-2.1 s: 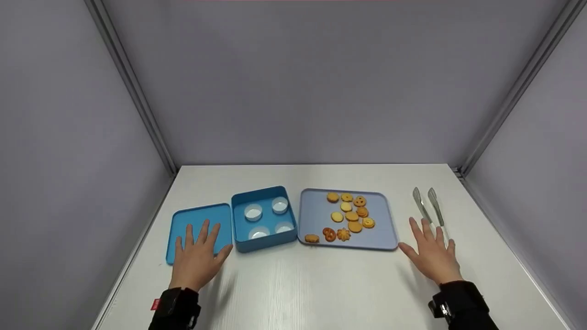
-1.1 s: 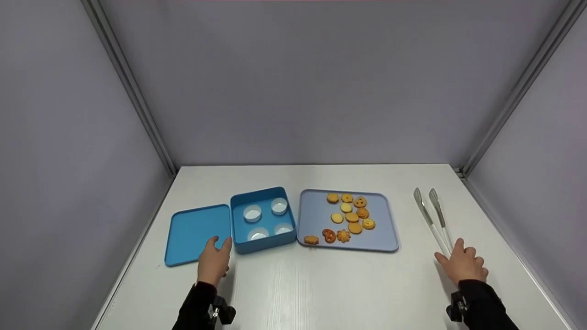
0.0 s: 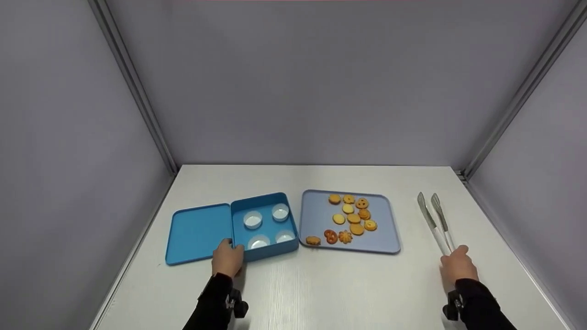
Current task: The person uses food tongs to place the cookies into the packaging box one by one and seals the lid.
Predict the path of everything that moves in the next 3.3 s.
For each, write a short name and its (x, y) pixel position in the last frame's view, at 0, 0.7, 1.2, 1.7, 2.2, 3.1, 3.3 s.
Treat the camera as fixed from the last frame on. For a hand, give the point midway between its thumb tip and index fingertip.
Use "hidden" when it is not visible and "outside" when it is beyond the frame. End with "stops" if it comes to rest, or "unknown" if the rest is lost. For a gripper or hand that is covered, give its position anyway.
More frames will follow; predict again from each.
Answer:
blue square packaging box: (264, 226) (267, 252) (268, 265) (278, 278) (302, 285) (309, 284) (310, 283)
metal food tongs: (439, 225) (427, 218) (405, 220) (396, 225) (390, 221) stops
left hand: (233, 242) (230, 267) (230, 286) (240, 298) (262, 300) (269, 300) (270, 299)
right hand: (450, 257) (441, 245) (422, 246) (414, 246) (411, 240) (402, 241) (405, 242)

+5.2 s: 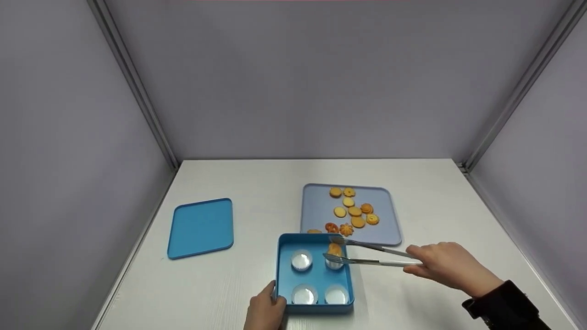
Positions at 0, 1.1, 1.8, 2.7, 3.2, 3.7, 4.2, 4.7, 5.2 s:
metal food tongs: (376, 256) (382, 240) (409, 222) (401, 223) (397, 220) (397, 221) (394, 220) (361, 244) (344, 261)
round golden-brown cookie: (367, 208) (367, 208) (367, 208) (367, 208) (367, 208) (367, 208) (359, 201) (317, 228) (302, 249)
right hand: (411, 265) (415, 256) (432, 245) (422, 243) (418, 241) (418, 243) (419, 243) (392, 262) (375, 274)

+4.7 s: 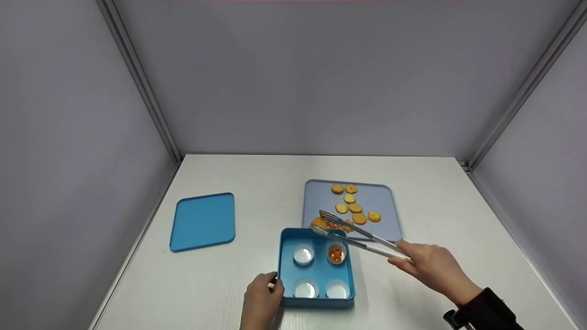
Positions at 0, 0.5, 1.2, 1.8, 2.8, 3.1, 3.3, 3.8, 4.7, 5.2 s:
metal food tongs: (363, 239) (346, 255) (345, 256) (347, 257) (341, 255) (337, 257) (339, 257) (359, 246) (393, 226) (386, 225)
round golden-brown cookie: (319, 223) (303, 244) (301, 254) stops
right hand: (394, 258) (376, 269) (375, 271) (377, 271) (368, 270) (364, 272) (365, 273) (389, 265) (411, 246) (403, 245)

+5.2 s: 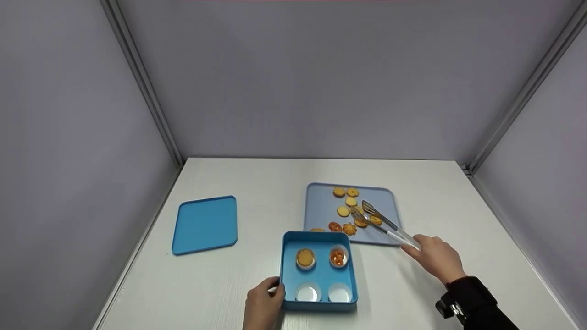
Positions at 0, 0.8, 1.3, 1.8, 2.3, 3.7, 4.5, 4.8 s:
metal food tongs: (388, 228) (385, 226) (392, 227) (394, 245) (389, 267) (389, 285) (389, 275) (394, 242)
plain round golden cookie: (358, 211) (359, 212) (361, 210) (351, 222) (339, 254) (339, 285) (336, 293) (336, 293)
right hand: (405, 248) (403, 246) (410, 246) (422, 267) (424, 283) (426, 296) (422, 286) (426, 260)

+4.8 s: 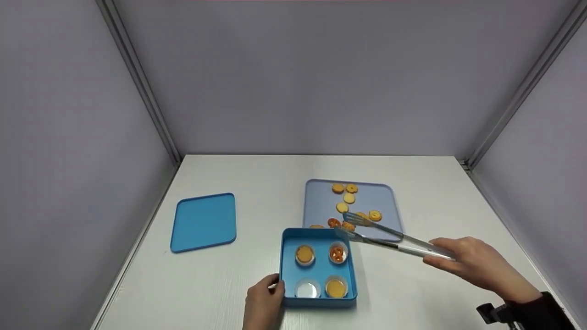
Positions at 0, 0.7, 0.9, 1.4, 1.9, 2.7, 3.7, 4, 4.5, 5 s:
metal food tongs: (393, 238) (412, 228) (410, 231) (409, 231) (408, 230) (403, 225) (364, 277) (361, 284) (358, 287) (356, 285)
yellow swirl cookie: (375, 215) (375, 215) (375, 215) (376, 215) (377, 214) (367, 201) (313, 269) (311, 280) (309, 283) (308, 287)
right hand: (426, 256) (432, 249) (430, 253) (429, 252) (427, 251) (424, 245) (396, 288) (394, 294) (388, 295) (386, 294)

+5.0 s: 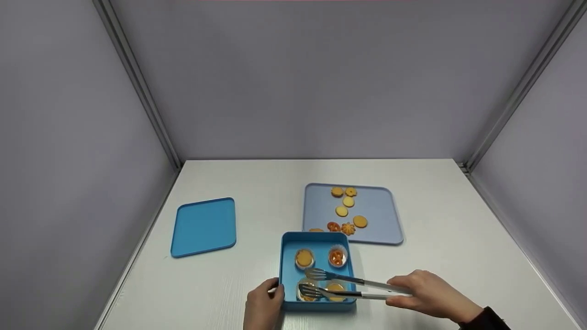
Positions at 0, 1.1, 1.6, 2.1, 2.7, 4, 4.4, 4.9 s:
metal food tongs: (356, 288) (384, 234) (397, 229) (410, 226) (425, 228) (432, 235) stops
right hand: (386, 297) (407, 259) (417, 255) (426, 252) (439, 252) (447, 258) (445, 266) (442, 271)

